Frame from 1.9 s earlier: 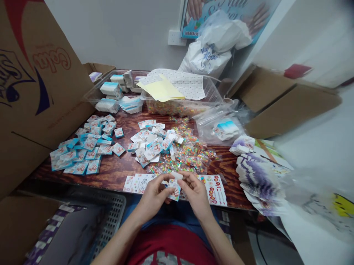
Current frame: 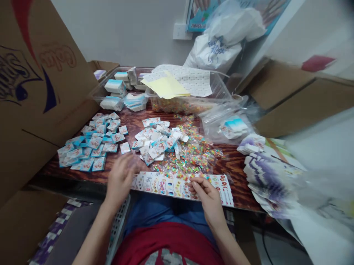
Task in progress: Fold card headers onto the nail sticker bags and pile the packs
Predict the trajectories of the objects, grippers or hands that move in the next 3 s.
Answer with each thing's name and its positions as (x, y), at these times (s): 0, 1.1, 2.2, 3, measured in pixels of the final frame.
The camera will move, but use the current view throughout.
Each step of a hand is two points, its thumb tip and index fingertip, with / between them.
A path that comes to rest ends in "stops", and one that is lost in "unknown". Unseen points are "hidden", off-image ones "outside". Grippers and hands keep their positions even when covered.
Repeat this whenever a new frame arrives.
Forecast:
nail sticker sheet: (178, 187) (180, 187) (179, 181) (170, 198)
red patterned nail sticker sheet: hidden hidden (196, 192) (192, 212)
left hand: (135, 164)/(134, 155) (170, 189)/(175, 182) (176, 188)/(184, 180) (164, 179)/(171, 193)
right hand: (193, 182)/(190, 181) (187, 188)/(186, 187) (184, 185)/(181, 175) (182, 192)/(182, 202)

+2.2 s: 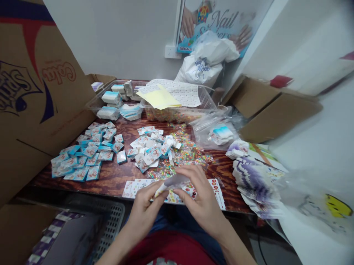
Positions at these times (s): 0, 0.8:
nail sticker sheet: (170, 183) (163, 202)
red patterned nail sticker sheet: (185, 193) (184, 215)
left hand: (169, 191)/(175, 183) (157, 183)/(164, 197)
right hand: (175, 187)/(172, 178) (174, 196)/(175, 205)

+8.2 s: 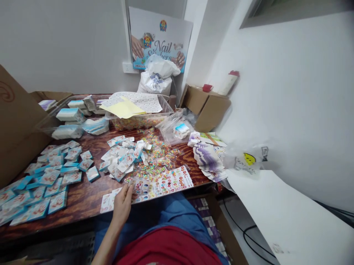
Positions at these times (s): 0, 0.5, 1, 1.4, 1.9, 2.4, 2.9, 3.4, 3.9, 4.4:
nail sticker sheet: (138, 188) (138, 188) (140, 186) (144, 197) (145, 192) (147, 184) (147, 183) (145, 190) (148, 186) (153, 182)
small bag of colorful pieces: hidden hidden hidden hidden hidden (164, 165) (149, 179) (146, 184) hidden hidden
left hand: (134, 185)/(135, 186) (133, 185)/(134, 187) (135, 183)/(135, 190) (141, 187)/(144, 192) (147, 190)/(152, 198) (149, 179)/(149, 189) (152, 183)/(152, 189) (146, 183)/(147, 195) (150, 186)/(150, 192) (127, 163)/(128, 152)

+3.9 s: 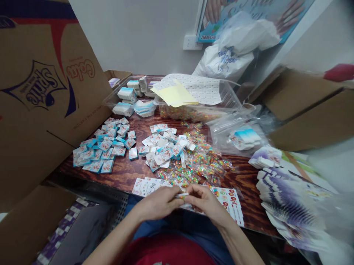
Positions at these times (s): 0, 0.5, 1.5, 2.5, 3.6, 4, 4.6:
nail sticker sheet: (182, 195) (188, 191) (181, 190) hidden hidden hidden hidden
small blue and white card box: (163, 156) (164, 149) (170, 190) (181, 188) (180, 201) (178, 204) (177, 209)
left hand: (185, 198)/(183, 202) (163, 156)/(168, 145) (168, 196)/(172, 183) (178, 190)/(175, 174) (176, 200)/(176, 186) (174, 201)/(174, 184) (173, 207)/(176, 191)
right hand: (184, 196)/(189, 200) (187, 192)/(191, 197) (179, 185)/(185, 190) (184, 184)/(189, 180) (182, 191)/(184, 191) (182, 192)/(184, 198) (183, 202)/(180, 200)

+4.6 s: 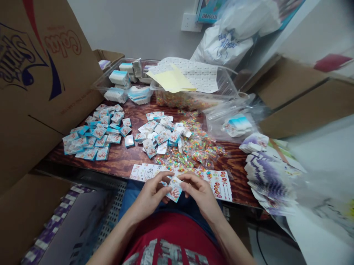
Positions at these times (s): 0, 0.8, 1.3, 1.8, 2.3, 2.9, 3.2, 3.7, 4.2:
small blue and white card box: (174, 189) (102, 151) stops
nail sticker sheet: hidden (180, 179) (173, 166) (177, 176) (171, 171) (175, 188) (177, 179) (172, 170) (173, 174)
small bag of colorful pieces: hidden hidden hidden hidden hidden hidden hidden (200, 156) (176, 174)
left hand: (171, 187)/(174, 174) (114, 143)/(106, 130) (156, 167)/(161, 161) (180, 182)/(177, 159) (166, 169)/(171, 169) (172, 175)/(171, 185) (178, 177)/(182, 184) (177, 167)/(174, 176) (174, 176)/(178, 176)
right hand: (181, 182)/(178, 181) (187, 181)/(186, 177) (188, 168)/(188, 175) (183, 173)/(176, 178) (179, 171)/(176, 167) (180, 177)/(180, 184) (176, 181)/(179, 187) (199, 155)/(197, 159) (176, 170)/(176, 170)

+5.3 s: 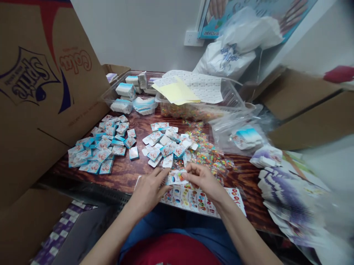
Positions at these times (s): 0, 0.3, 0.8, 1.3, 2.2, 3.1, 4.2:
small blue and white card box: (164, 178) (170, 181) (174, 186) (176, 187) (182, 187) (186, 198) (112, 162)
left hand: (169, 185)/(172, 169) (173, 187)/(175, 172) (174, 192)/(175, 177) (175, 191)/(176, 177) (180, 188)/(179, 179) (182, 197)/(180, 182) (122, 164)/(117, 151)
right hand: (181, 174)/(187, 177) (178, 177)/(184, 180) (183, 185)/(180, 183) (183, 184)/(187, 182) (189, 179)/(189, 180) (189, 188)/(186, 191) (195, 198)/(194, 199)

